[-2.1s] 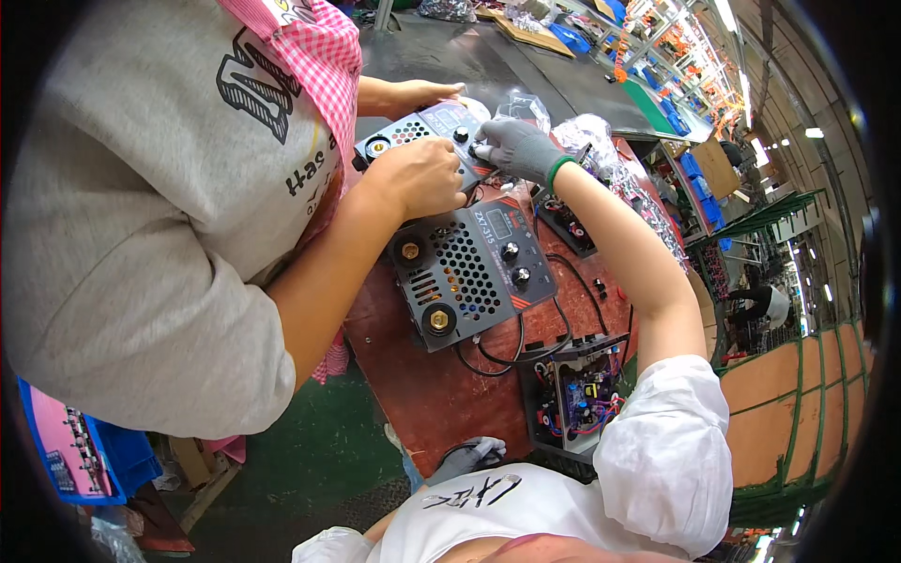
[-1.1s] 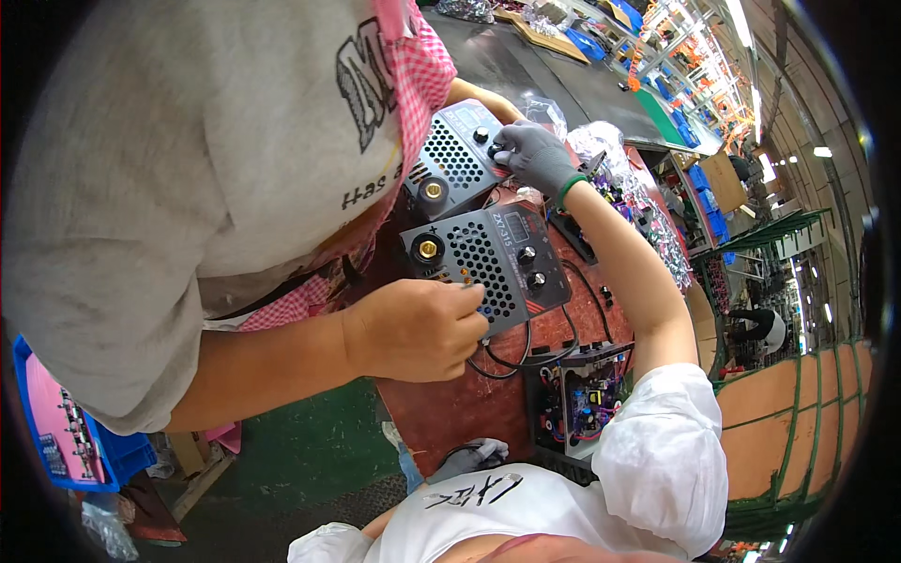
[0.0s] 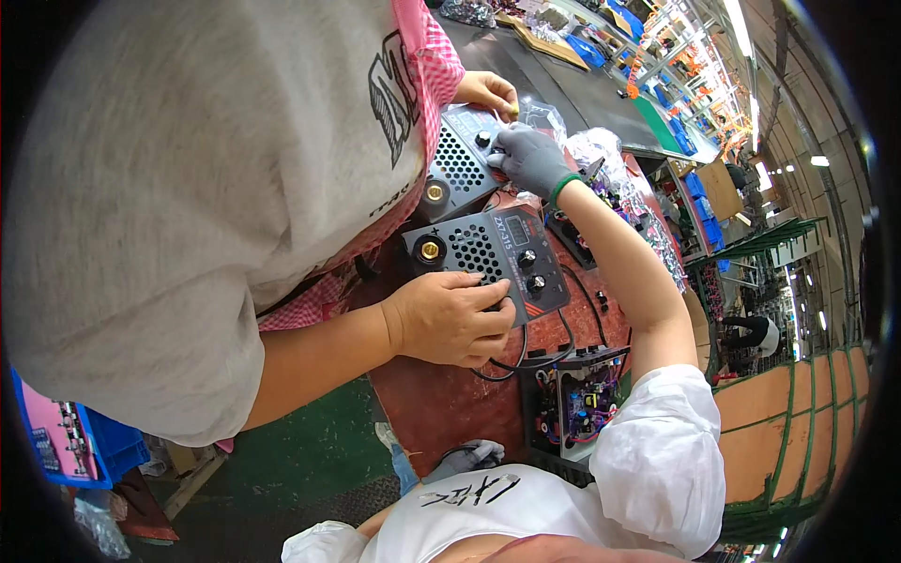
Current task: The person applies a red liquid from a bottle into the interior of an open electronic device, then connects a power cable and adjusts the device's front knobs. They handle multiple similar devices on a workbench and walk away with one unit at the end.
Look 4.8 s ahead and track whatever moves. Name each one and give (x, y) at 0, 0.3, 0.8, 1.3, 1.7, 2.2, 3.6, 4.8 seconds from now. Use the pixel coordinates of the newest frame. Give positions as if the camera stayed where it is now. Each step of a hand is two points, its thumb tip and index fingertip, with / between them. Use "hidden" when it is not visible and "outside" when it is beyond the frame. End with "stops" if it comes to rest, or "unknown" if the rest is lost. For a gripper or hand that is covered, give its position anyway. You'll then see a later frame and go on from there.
black power cable: hidden hidden hidden hidden hidden hidden (536, 495) (463, 447)
left hand: (477, 281)/(488, 280) (486, 330)/(485, 323) (498, 396)/(499, 382) (490, 445)/(500, 451) (493, 445)/(501, 451) (484, 440)/(493, 449) (458, 469)/(469, 472) (454, 393)/(461, 365)
right hand: (498, 160)/(502, 156) (497, 161)/(499, 155) (514, 140)/(503, 138) (543, 266)/(526, 244) (540, 263)/(524, 238) (622, 281)/(617, 255) (547, 242)/(522, 231) (614, 456)/(612, 453)

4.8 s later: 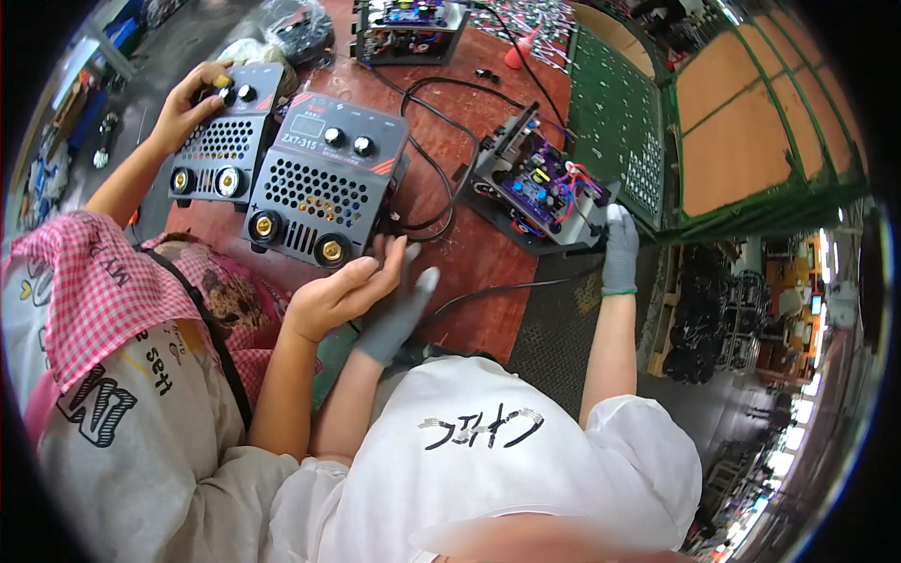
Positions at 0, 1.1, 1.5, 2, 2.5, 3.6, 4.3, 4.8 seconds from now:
gray ZX7-315 welder with open case and purple circuit board: (541, 186) (529, 182) (519, 173) (530, 172) (532, 231) (524, 242) stops
left hand: (420, 280)/(403, 253) (528, 288)/(529, 244) (480, 217)/(474, 194) (458, 171)/(461, 151) (506, 221)/(487, 181) (500, 231)/(481, 188) stops
right hand: (615, 209)/(613, 204) (567, 103)/(560, 103) (597, 149)/(595, 141) (540, 233)/(544, 227) (597, 191)/(583, 190) (559, 220)/(560, 194) (565, 223)/(565, 199) (556, 256)/(547, 220)

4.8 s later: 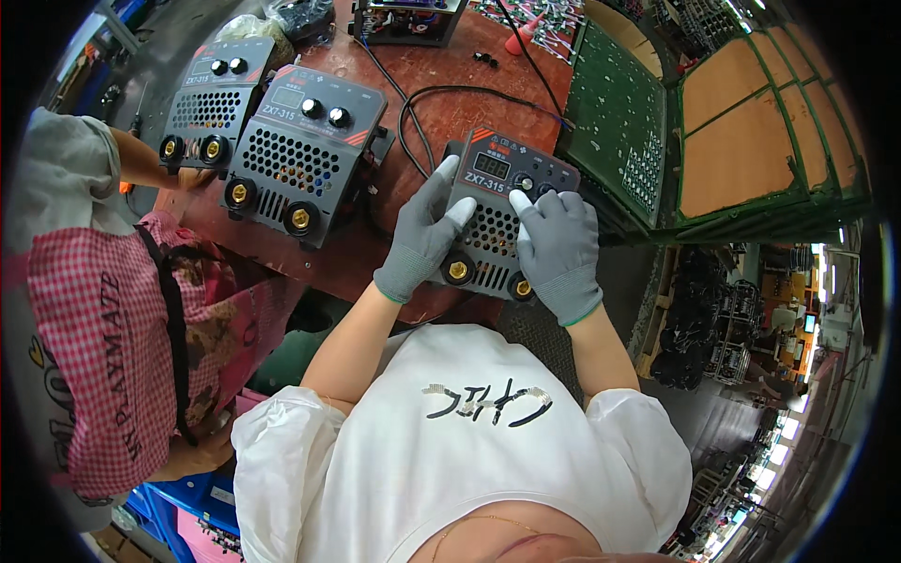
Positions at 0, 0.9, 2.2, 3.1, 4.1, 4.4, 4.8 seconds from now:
right hand: (529, 233)/(520, 196) (531, 198)/(534, 174) (554, 206)/(540, 184) (534, 186)/(567, 145) (532, 240)/(524, 201) (529, 242)/(526, 198) (523, 244)/(524, 194)

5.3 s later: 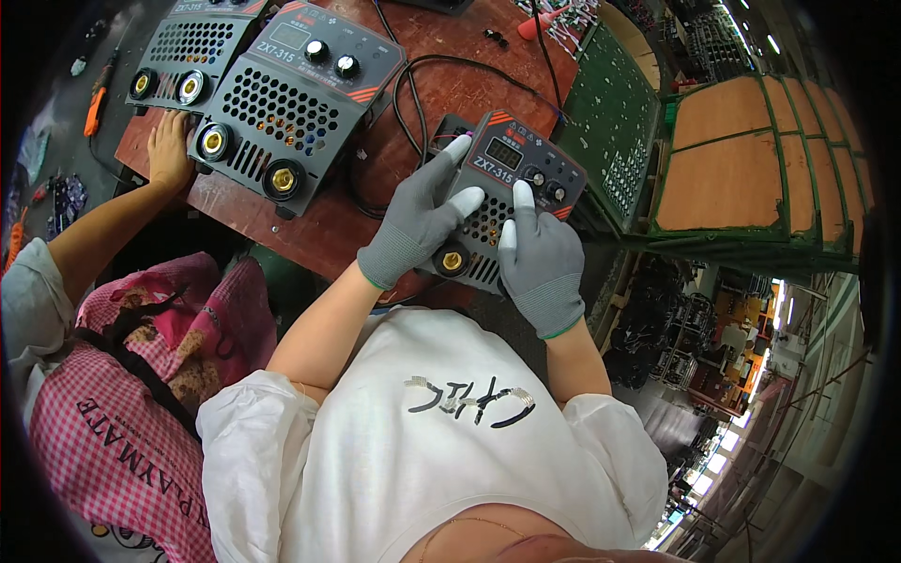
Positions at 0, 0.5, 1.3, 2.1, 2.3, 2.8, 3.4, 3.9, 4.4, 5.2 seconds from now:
left hand: (480, 195)/(466, 142) (481, 196)/(467, 141) (477, 201)/(464, 146) (470, 202)/(460, 148) (471, 204)/(460, 148) (468, 200)/(456, 144) stops
right hand: (511, 235)/(527, 185) (509, 225)/(527, 183) (499, 234)/(522, 187) (503, 232)/(519, 188) (503, 232)/(517, 188) (538, 211)/(536, 183) (525, 192)/(535, 174) (526, 216)/(543, 190) (515, 190)/(573, 155) (525, 202)/(536, 174)

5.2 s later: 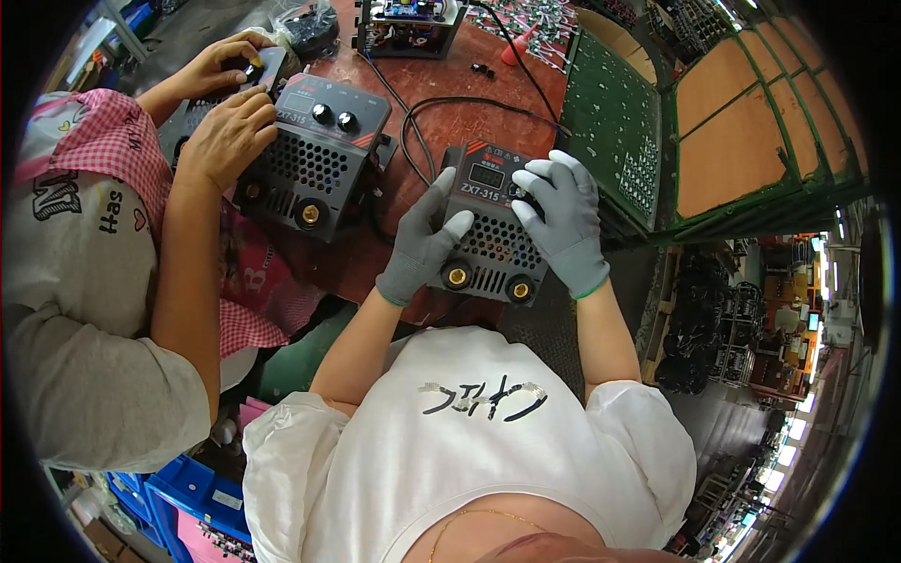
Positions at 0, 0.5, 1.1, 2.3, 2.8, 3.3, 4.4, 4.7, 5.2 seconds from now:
gray ZX7-315 welder with open case and purple circuit board: (493, 222) (498, 223) (498, 223) (495, 225) (483, 255) (465, 287) (437, 301) (428, 307) (479, 349)
left hand: (468, 219)/(453, 174) (467, 219)/(451, 175) (465, 221)/(449, 175) (463, 222)/(447, 178) (437, 260)/(423, 216) (408, 352)/(390, 330) (396, 369)/(413, 360) (385, 370)/(391, 370) (462, 413)/(472, 401)
right hand: (523, 208)/(526, 181) (550, 216)/(546, 189) (534, 218)/(554, 197) (542, 221)/(544, 195) (546, 258)/(544, 238) (497, 357)/(506, 344) (540, 244)/(542, 224) (474, 223)/(457, 229) (481, 263)/(458, 279)

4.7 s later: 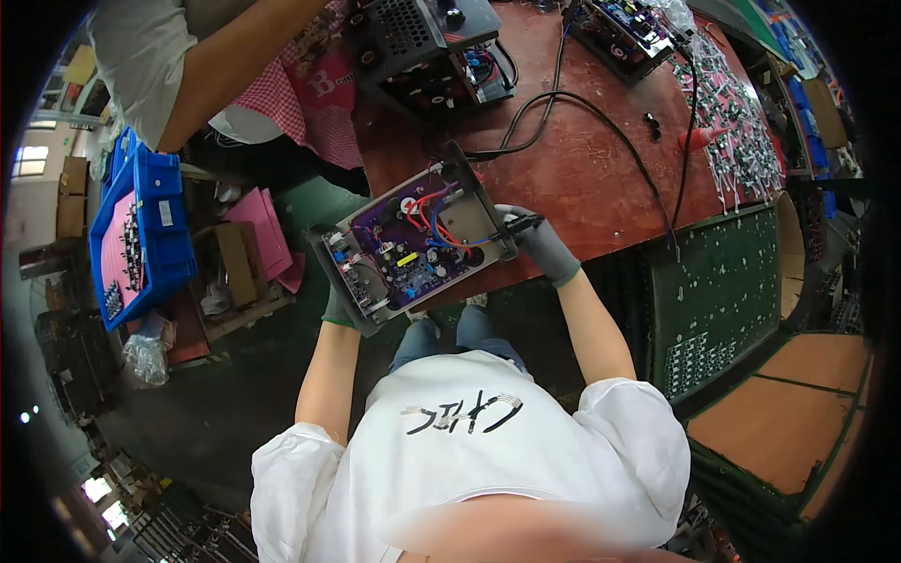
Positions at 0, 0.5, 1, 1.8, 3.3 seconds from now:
gray ZX7-315 welder with open case and purple circuit board: (411, 241) (398, 304) (309, 499) (326, 481) (231, 514)
left hand: (342, 254)/(343, 257) (338, 335)/(353, 336) (312, 509)/(319, 501) (355, 504)/(351, 493) (256, 536)/(249, 527)
right hand: (509, 215)/(495, 209) (471, 242)/(445, 237) (283, 450)/(277, 440) (284, 455)/(285, 455) (208, 495)/(211, 498)

